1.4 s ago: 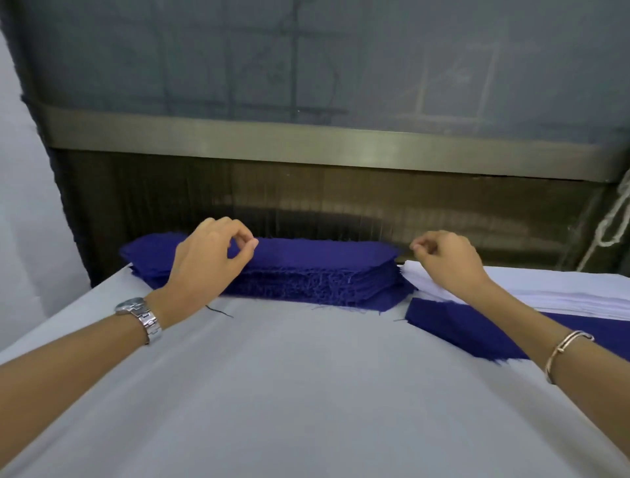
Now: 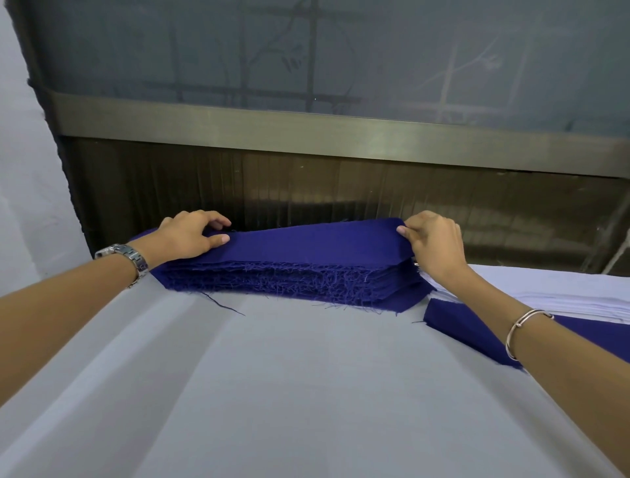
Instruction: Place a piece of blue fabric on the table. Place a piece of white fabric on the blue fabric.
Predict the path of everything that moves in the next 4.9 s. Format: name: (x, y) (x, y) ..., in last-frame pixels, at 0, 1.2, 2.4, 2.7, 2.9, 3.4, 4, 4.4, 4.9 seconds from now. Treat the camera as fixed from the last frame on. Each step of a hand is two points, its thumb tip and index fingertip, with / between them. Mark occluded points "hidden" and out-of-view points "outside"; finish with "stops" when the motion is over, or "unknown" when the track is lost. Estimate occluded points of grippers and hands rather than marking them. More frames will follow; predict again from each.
blue fabric piece: (281, 244) (365, 305) (398, 403) (388, 408) stops
white fabric piece: (541, 284) (541, 284) (541, 284) (541, 284) (541, 284) (541, 284) (591, 271) (592, 273) (599, 267)
left hand: (226, 235)/(229, 220) (208, 259)/(212, 260) (240, 343)/(186, 341) (285, 307)/(263, 318) (366, 282)/(361, 280) (447, 252)/(465, 252) (449, 261)/(446, 263) (448, 265)/(440, 251) (450, 265)/(446, 255)
right hand: (402, 225)/(402, 231) (540, 306)/(557, 323) (600, 410)/(602, 397) (596, 352)/outside (614, 293)/(618, 308) outside outside outside outside

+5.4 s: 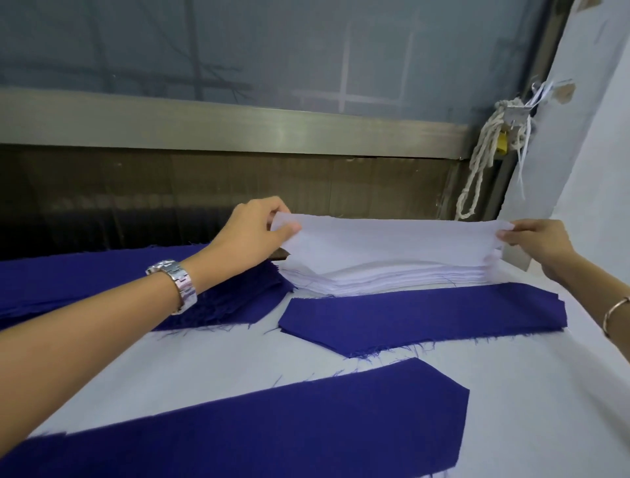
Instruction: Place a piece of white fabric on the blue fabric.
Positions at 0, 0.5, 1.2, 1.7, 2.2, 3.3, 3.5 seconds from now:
white fabric piece: (392, 241) (291, 315) (209, 465) (208, 466) (213, 463) (215, 456) (216, 450)
left hand: (297, 222)/(291, 224) (112, 311)/(114, 329) outside outside outside outside outside
right hand: (497, 235)/(501, 233) (455, 285)/(455, 290) (433, 380)/(443, 372) (435, 392)/(440, 377) (436, 380)/(440, 378) (436, 381)/(425, 371) (435, 385)/(419, 367)

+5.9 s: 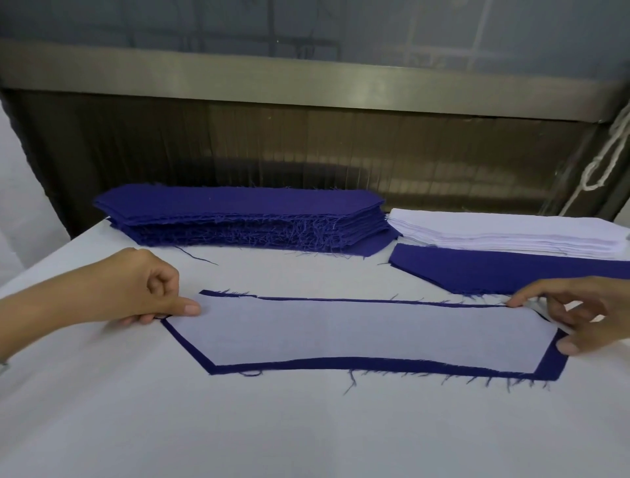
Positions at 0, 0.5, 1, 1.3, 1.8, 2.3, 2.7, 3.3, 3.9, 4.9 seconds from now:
white fabric piece: (508, 226) (508, 226) (508, 226) (508, 226) (508, 226) (505, 222) (497, 225) (504, 222) (510, 190) (375, 317)

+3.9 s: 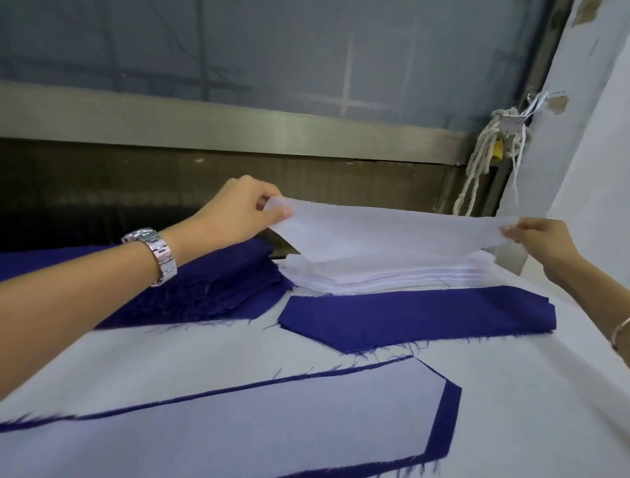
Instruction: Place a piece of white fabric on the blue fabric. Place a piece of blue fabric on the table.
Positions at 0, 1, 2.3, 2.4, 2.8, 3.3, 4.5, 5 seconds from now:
white fabric piece: (389, 233) (237, 421) (212, 445) (212, 444) (215, 442) (218, 442) (218, 447) (218, 447)
blue fabric piece: (84, 253) (84, 253) (84, 253) (84, 253) (84, 253) (84, 253) (100, 267) (99, 262)
left hand: (290, 208)/(287, 215) outside outside outside outside outside (47, 263)/(43, 247) (55, 262)/(62, 234)
right hand: (501, 228)/(501, 231) (430, 340)/(442, 340) (426, 380)/(431, 376) (428, 385)/(435, 380) (427, 386)/(425, 359) (421, 370)/(410, 358) (239, 242)/(249, 239) (245, 233)/(251, 234)

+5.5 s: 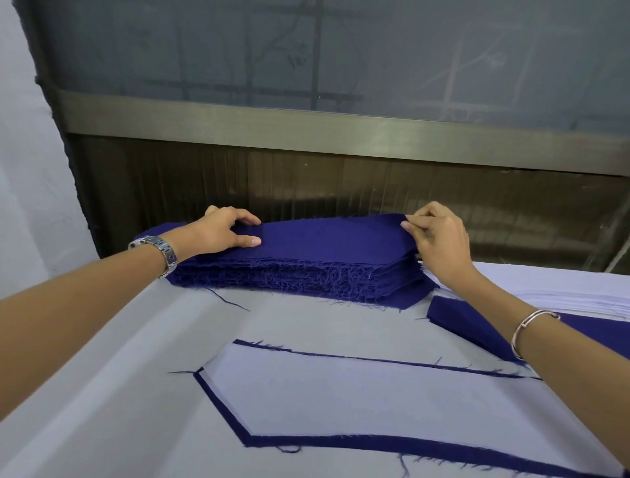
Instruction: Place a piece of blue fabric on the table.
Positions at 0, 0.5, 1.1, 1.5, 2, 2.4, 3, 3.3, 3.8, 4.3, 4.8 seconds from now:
blue fabric piece: (285, 241) (287, 242) (282, 222) (338, 248) (420, 384) (413, 402) (406, 406) stops
left hand: (258, 239)/(260, 219) (236, 234)/(242, 220) (156, 193)/(151, 191) (185, 213)/(190, 217) (243, 330)/(236, 348) (234, 353)/(195, 360) (232, 357)/(183, 361) (223, 354)/(196, 361) (223, 353)/(196, 342) (246, 379)/(265, 325) (240, 375)/(260, 324)
right hand: (406, 222)/(405, 219) (410, 225)/(410, 222) (423, 205)/(422, 202) (508, 224)/(509, 230) (608, 377)/(621, 371) (565, 384)/(549, 377) (584, 389)/(579, 381) (592, 391)/(592, 385) (613, 406)/(599, 392) (577, 397)/(596, 398) (589, 403)/(575, 394)

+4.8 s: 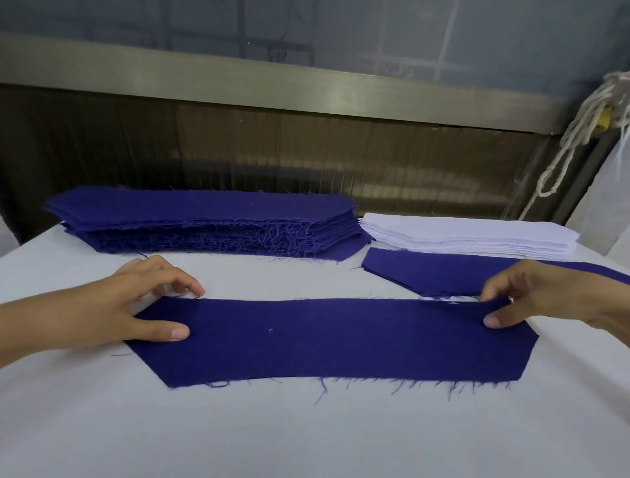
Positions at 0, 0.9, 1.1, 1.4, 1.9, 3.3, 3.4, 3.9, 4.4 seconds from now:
blue fabric piece: (332, 340) (333, 343) (335, 343) (353, 307) (449, 236) (488, 271) (488, 271) (492, 274) (492, 275)
left hand: (174, 332)/(197, 284) (161, 312)/(164, 318) (165, 315)/(163, 327) (174, 273)/(181, 288) (325, 228)/(315, 242) (383, 257)/(372, 268) (382, 257)/(372, 268) (380, 261)/(363, 271) (369, 249)/(344, 256)
right hand: (485, 324)/(475, 317) (492, 326)/(485, 326) (494, 334)/(485, 330) (521, 294)/(506, 296) (576, 226)/(580, 229) (616, 270)/outside (619, 273)/outside (623, 279)/outside outside

